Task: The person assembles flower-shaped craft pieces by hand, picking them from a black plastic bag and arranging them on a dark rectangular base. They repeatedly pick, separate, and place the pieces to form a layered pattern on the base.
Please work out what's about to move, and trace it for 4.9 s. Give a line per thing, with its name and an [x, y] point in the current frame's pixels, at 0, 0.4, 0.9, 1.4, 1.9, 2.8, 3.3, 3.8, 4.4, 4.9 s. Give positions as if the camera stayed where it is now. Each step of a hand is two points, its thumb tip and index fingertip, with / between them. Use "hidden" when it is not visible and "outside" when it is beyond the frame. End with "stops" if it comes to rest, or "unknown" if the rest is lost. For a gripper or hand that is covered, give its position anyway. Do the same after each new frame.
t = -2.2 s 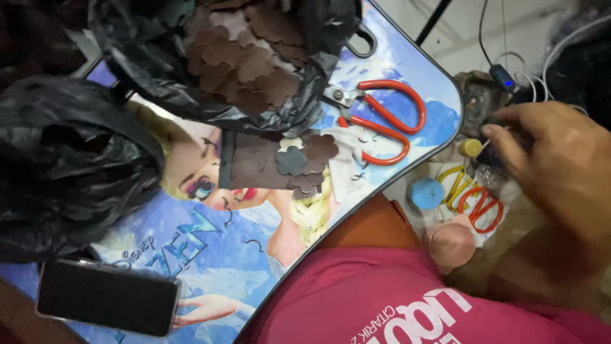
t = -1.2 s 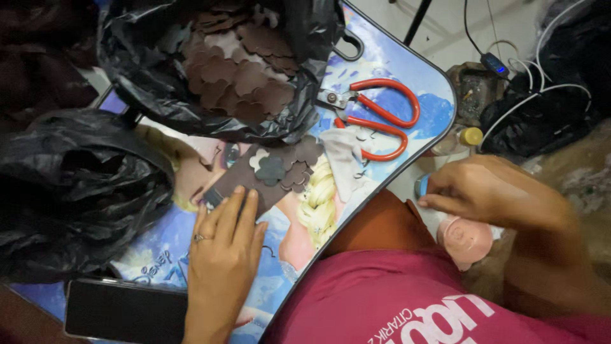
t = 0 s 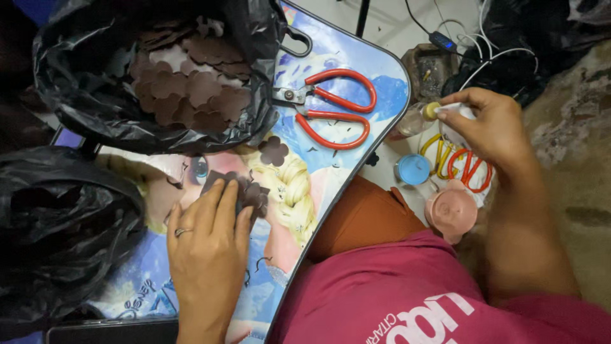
dark rectangular base sheet: [229, 201] [230, 206] [232, 216] [202, 242] [202, 242] [208, 230] [218, 222] [223, 228] [236, 228] [235, 220]
small white cloth: [456, 113] [443, 118] [465, 118] [446, 104] [448, 104] [289, 219] [274, 217] [260, 214] hidden hidden
small bottle with yellow cap: [413, 119] [411, 120] [427, 116] hidden hidden hidden hidden hidden hidden hidden
bunch of brown flower pieces: [252, 195] [252, 195] [252, 195] [252, 195] [254, 187] [215, 177] stops
left hand: [246, 210]/[228, 183] [235, 211]/[223, 189] [228, 209]/[220, 190] [230, 231]/[195, 209] [258, 193]/[242, 178] [275, 251]/[250, 234] [281, 254]/[258, 232] [283, 261]/[260, 228] [290, 258]/[263, 223] [297, 249]/[263, 222]
right hand: [442, 113]/[447, 105] [429, 109]/[434, 105] [480, 101]/[483, 103] [437, 107]/[446, 100] [455, 92]/[455, 93] [288, 212]/[275, 201] [273, 216]/[263, 212] [252, 201]/[245, 198] [242, 210]/[234, 208] [262, 204]/[253, 201]

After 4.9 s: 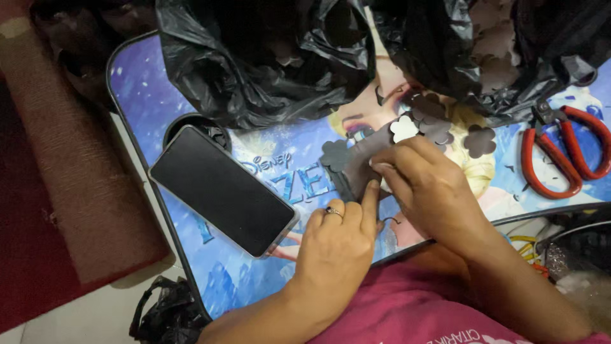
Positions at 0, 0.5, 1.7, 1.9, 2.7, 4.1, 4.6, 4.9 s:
dark rectangular base sheet: [368, 161] [373, 161] [393, 159] [392, 157] [407, 156] stops
small white cloth: hidden [402, 187] hidden hidden [423, 166] [425, 197] [432, 202] [429, 201]
bunch of brown flower pieces: [432, 117] [432, 117] [432, 117] [432, 117] [432, 117] [413, 174] [403, 187] [403, 181]
left hand: [375, 224]/[371, 180] [383, 219]/[377, 182] [368, 192]/[367, 168] [369, 185]/[367, 168] [344, 180]/[345, 169] [388, 157]/[383, 154] [382, 172]/[387, 157] [381, 172]/[385, 156]
right hand: [387, 166]/[383, 157] [400, 168]/[400, 160] [394, 204]/[389, 189] [396, 210]/[390, 196] [417, 152]/[418, 143] [431, 195]/[434, 184] [423, 195]/[424, 181] [413, 208]/[411, 179]

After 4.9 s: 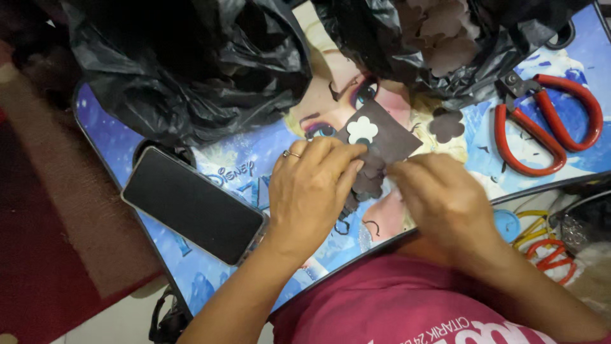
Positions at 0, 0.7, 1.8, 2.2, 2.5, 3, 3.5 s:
small white cloth: [413, 191] [408, 188] hidden hidden hidden hidden [420, 181]
dark green flower piece: [364, 146] [368, 148] [398, 160] [404, 154] [416, 161] [381, 169] [359, 151]
bunch of brown flower pieces: [368, 178] [379, 177] [393, 188] [399, 184] [410, 185] [382, 194] [504, 168]
left hand: [358, 166]/[360, 150] [379, 187]/[374, 165] [337, 152]/[337, 149] [340, 146]/[344, 147] [370, 212]/[355, 169] [375, 179]/[377, 186] [349, 153]/[357, 156]
right hand: [399, 199]/[392, 170] [408, 176]/[408, 165] [416, 190]/[419, 183] [420, 180]/[428, 168] [432, 186]/[438, 176] [394, 196]/[394, 180] [524, 155]/[536, 153]

